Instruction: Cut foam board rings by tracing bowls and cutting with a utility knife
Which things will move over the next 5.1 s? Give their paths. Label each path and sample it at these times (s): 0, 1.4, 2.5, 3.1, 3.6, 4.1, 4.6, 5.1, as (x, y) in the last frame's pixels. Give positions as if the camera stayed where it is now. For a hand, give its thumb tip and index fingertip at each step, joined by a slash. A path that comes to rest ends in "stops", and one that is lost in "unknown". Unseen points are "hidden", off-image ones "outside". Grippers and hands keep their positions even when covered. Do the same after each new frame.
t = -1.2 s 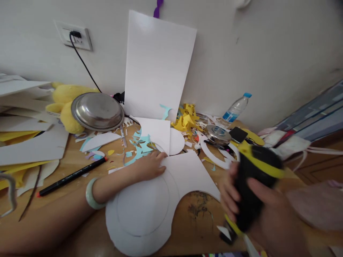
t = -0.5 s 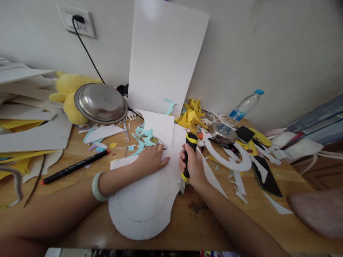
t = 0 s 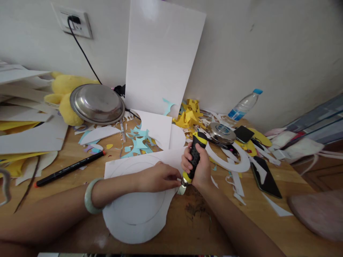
black and yellow utility knife: (194, 159) (187, 162) (186, 161) (184, 161) (184, 160) stops
left hand: (180, 184)/(180, 186) (159, 153)/(149, 153) (161, 150)/(152, 155) (160, 151)/(153, 157) (159, 152)/(152, 159) stops
right hand: (196, 143)/(191, 146) (184, 149)/(182, 153) (183, 146)/(182, 153) (181, 145)/(180, 152) unknown

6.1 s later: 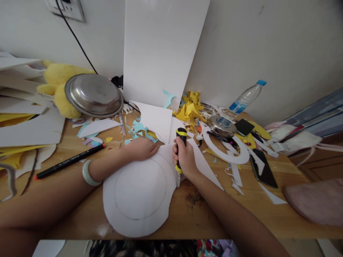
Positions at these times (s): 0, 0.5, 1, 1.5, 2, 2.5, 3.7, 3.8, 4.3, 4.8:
black and yellow utility knife: (180, 151) (180, 150) (180, 150) (185, 154) (182, 151) (180, 150) (176, 144) (175, 144) (173, 140) (170, 141)
right hand: (177, 136)/(175, 143) (176, 136)/(175, 142) (176, 135)/(174, 142) (183, 141)/(181, 146) (180, 136)/(178, 143) (178, 135)/(176, 142) (171, 130)/(170, 137) (171, 130)/(169, 137) (168, 127)/(168, 134) (165, 127)/(164, 134)

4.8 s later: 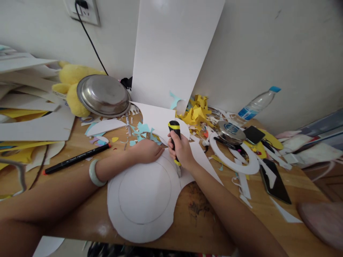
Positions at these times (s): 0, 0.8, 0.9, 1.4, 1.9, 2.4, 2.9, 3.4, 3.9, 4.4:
black and yellow utility knife: (176, 144) (172, 140) (172, 142) (192, 151) (186, 149) (184, 147) (182, 144) (179, 143) (177, 140) (185, 144)
right hand: (171, 130)/(170, 137) (166, 127)/(166, 133) (168, 127)/(168, 133) (192, 136)/(190, 142) (184, 134)/(183, 140) (181, 133)/(180, 139) (180, 129)/(178, 136) (175, 130)/(174, 136) (172, 126)/(172, 132) (180, 130)/(180, 136)

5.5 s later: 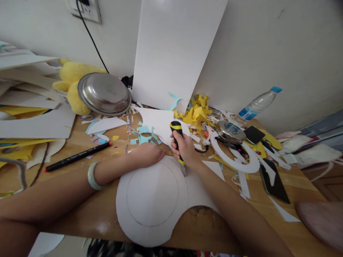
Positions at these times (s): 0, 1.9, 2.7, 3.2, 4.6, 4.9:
black and yellow utility knife: (178, 144) (166, 139) (178, 142) (174, 140) (190, 139) (190, 143)
white foam board with traced circles: (153, 193) (153, 194) (163, 195) (164, 196) (167, 193) (170, 199)
left hand: (164, 152)/(157, 159) (163, 153)/(158, 157) (164, 150)/(156, 156) (162, 150)/(157, 155) (163, 140)/(158, 149) (165, 152)/(161, 157)
right hand: (173, 131)/(172, 137) (158, 128)/(159, 134) (172, 132)/(172, 138) (166, 132)/(166, 138) (186, 127)/(185, 133) (185, 134)/(182, 139)

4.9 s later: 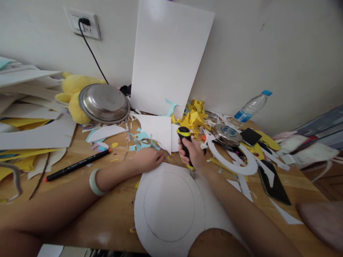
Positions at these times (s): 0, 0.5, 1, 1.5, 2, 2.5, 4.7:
black and yellow utility knife: (186, 148) (175, 148) (171, 146) (181, 136) (202, 131) (198, 178) hidden
white foam board with traced circles: (169, 206) (169, 206) (169, 206) (175, 214) (168, 198) (155, 193) (180, 120)
left hand: (164, 158)/(160, 162) (165, 160)/(158, 166) (165, 160)/(159, 166) (170, 163)/(163, 170) (165, 152)/(160, 159) (159, 147)/(149, 154) (151, 116)/(146, 117)
right hand: (181, 139)/(180, 144) (169, 141)/(169, 147) (165, 141)/(165, 147) (177, 128)/(174, 134) (187, 132)/(189, 132) (198, 191)/(193, 171) unknown

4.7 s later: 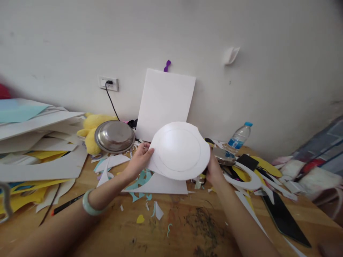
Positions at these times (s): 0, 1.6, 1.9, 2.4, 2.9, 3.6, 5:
black and yellow utility knife: hidden (184, 166) (188, 164) (181, 176) (197, 164) (202, 187) (199, 188)
white foam board with traced circles: (180, 150) (166, 208) (165, 195) (167, 232) (160, 236) (163, 220) (163, 222)
left hand: (155, 147)/(151, 148) (159, 174)/(159, 171) (157, 171)/(158, 165) (167, 193)/(165, 192) (163, 198)/(161, 189) outside/(193, 227) outside/(207, 235)

